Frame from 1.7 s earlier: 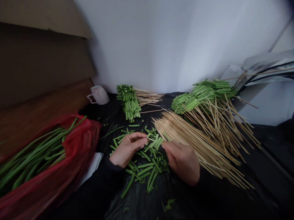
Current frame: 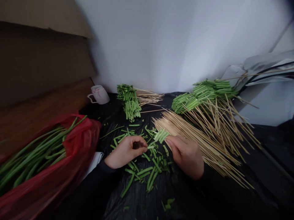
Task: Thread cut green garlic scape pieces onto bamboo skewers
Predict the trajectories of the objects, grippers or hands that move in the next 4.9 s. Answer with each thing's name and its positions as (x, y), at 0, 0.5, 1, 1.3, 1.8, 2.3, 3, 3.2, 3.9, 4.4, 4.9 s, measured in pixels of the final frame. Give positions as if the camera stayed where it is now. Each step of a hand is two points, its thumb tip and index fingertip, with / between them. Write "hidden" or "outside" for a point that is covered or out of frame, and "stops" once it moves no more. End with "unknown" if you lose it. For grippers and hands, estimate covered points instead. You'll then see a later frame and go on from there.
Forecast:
bamboo skewer with garlic scape pieces: (162, 136) (158, 141) (157, 141) (157, 142) (156, 144) (152, 138) (151, 140) (151, 138) (155, 130) (152, 133) (150, 136)
cut garlic scape piece: (151, 147) (144, 135) (146, 137) (146, 137) (152, 143) hidden hidden hidden hidden hidden hidden
left hand: (149, 150)/(149, 149) (145, 137)/(146, 134) (147, 139)/(148, 136) (147, 139)/(148, 137) (150, 141)/(148, 139) (143, 135)/(142, 133) (147, 139)/(145, 137) (148, 139)/(146, 136) (158, 160)/(159, 161) (140, 132)/(140, 129) (141, 133)/(142, 131)
right hand: (171, 142)/(165, 140) (167, 146)/(162, 146) (166, 147)/(162, 148) (166, 147)/(162, 148) (165, 148)/(161, 150) (166, 146)/(161, 145) (167, 149)/(161, 149) (167, 146)/(162, 146) (171, 140)/(166, 139) (168, 143)/(163, 142) (168, 146)/(161, 145)

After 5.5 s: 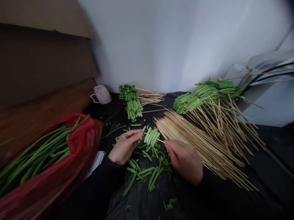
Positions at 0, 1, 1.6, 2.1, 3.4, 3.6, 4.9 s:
left hand: (144, 133)/(143, 131) (149, 138)/(148, 138) (151, 140)/(147, 142) (145, 132)/(150, 134) (147, 133)/(151, 134) (152, 139)/(150, 137) (149, 136)/(148, 137)
right hand: (169, 146)/(163, 145) (167, 148)/(161, 149) (167, 150)/(161, 152) (167, 150)/(160, 151) (165, 146)/(160, 150) (166, 144)/(161, 148) (165, 148)/(158, 148)

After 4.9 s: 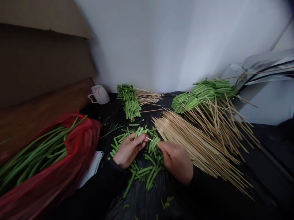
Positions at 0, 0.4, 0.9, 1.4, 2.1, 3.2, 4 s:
bamboo skewer with garlic scape pieces: (151, 140) (150, 139) (152, 142) (153, 142) (152, 142) (164, 129) (157, 137)
left hand: (147, 136)/(146, 137) (150, 138)/(149, 133) (149, 137)/(148, 138) (147, 135)/(146, 136) (146, 135)/(147, 134) (147, 173)/(145, 169) (134, 130)/(135, 128)
right hand: (163, 147)/(156, 148) (162, 146)/(156, 148) (161, 147)/(156, 150) (162, 146)/(157, 149) (162, 146)/(157, 150) (173, 135)/(170, 139) (168, 143)/(165, 146)

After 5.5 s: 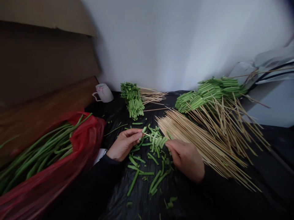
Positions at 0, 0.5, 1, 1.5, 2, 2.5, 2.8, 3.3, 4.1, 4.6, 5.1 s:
bamboo skewer with garlic scape pieces: (158, 140) (157, 141) (156, 140) (161, 133) (162, 133) (160, 135) (156, 139) stops
cut garlic scape piece: (143, 132) (144, 134) (149, 135) hidden hidden hidden hidden hidden hidden hidden hidden
left hand: (143, 135)/(143, 131) (144, 137)/(143, 134) (144, 135)/(144, 132) (142, 136)/(140, 139) (133, 148)/(132, 147) (138, 139)/(137, 140) (140, 132)/(140, 130) (141, 134)/(141, 132) (139, 131)/(138, 129) (141, 133)/(141, 130) (142, 134)/(141, 131)
right hand: (170, 146)/(165, 150) (169, 147)/(166, 153) (168, 144)/(166, 152) (171, 140)/(169, 144) (171, 139)/(168, 144) (170, 140)/(167, 145) (167, 145)/(166, 152) (167, 147)/(167, 154) (166, 147)/(167, 155) (166, 147)/(166, 155) (165, 147)/(164, 155)

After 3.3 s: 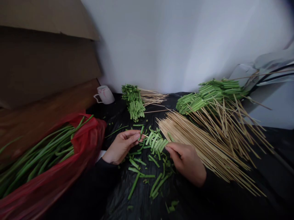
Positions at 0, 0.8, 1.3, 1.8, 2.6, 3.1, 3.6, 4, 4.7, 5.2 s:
bamboo skewer with garlic scape pieces: (157, 142) (157, 143) (157, 143) (156, 143) (156, 143) (156, 145) (156, 142) (157, 142) (161, 136) (162, 140)
cut garlic scape piece: (141, 133) (138, 131) (142, 132) (143, 133) (144, 133) (148, 141) hidden hidden hidden hidden
left hand: (142, 136)/(142, 134) (140, 133)/(139, 131) (142, 135)/(142, 132) (143, 136)/(143, 133) (145, 137)/(144, 136) (147, 139)/(146, 139) (144, 138)/(144, 136) (121, 156)/(126, 155) (125, 151)/(129, 150) (136, 153)/(136, 154)
right hand: (168, 149)/(168, 157) (167, 149)/(168, 158) (167, 149)/(167, 158) (167, 149)/(165, 158) (166, 150)/(166, 159) (166, 151)/(167, 160) (167, 149)/(166, 156) (168, 149)/(166, 154) (172, 144)/(169, 149) (175, 149)/(169, 149)

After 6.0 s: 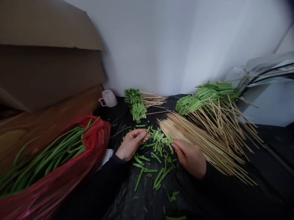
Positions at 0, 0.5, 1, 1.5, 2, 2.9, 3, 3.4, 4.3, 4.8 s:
bamboo skewer with garlic scape pieces: (162, 138) (161, 141) (161, 141) (161, 142) (157, 137) (155, 138) (155, 138) (156, 137) (148, 107) (137, 104)
cut garlic scape piece: (148, 131) (148, 132) (149, 133) (152, 137) hidden hidden hidden hidden hidden hidden
left hand: (148, 133)/(148, 132) (149, 134)/(148, 132) (149, 134)/(149, 133) (151, 136)/(151, 135) (145, 131)/(145, 130) (147, 134)/(146, 133) (147, 134)/(146, 133) (149, 134)/(147, 135) (134, 124)/(138, 124) (139, 126)/(143, 128)
right hand: (175, 146)/(171, 148) (172, 146)/(173, 153) (172, 147)/(173, 154) (172, 147)/(172, 155) (171, 147)/(169, 151) (171, 148)/(169, 155) (171, 148)/(169, 155) (171, 146)/(168, 151) (175, 128)/(179, 136) (160, 103)/(160, 106)

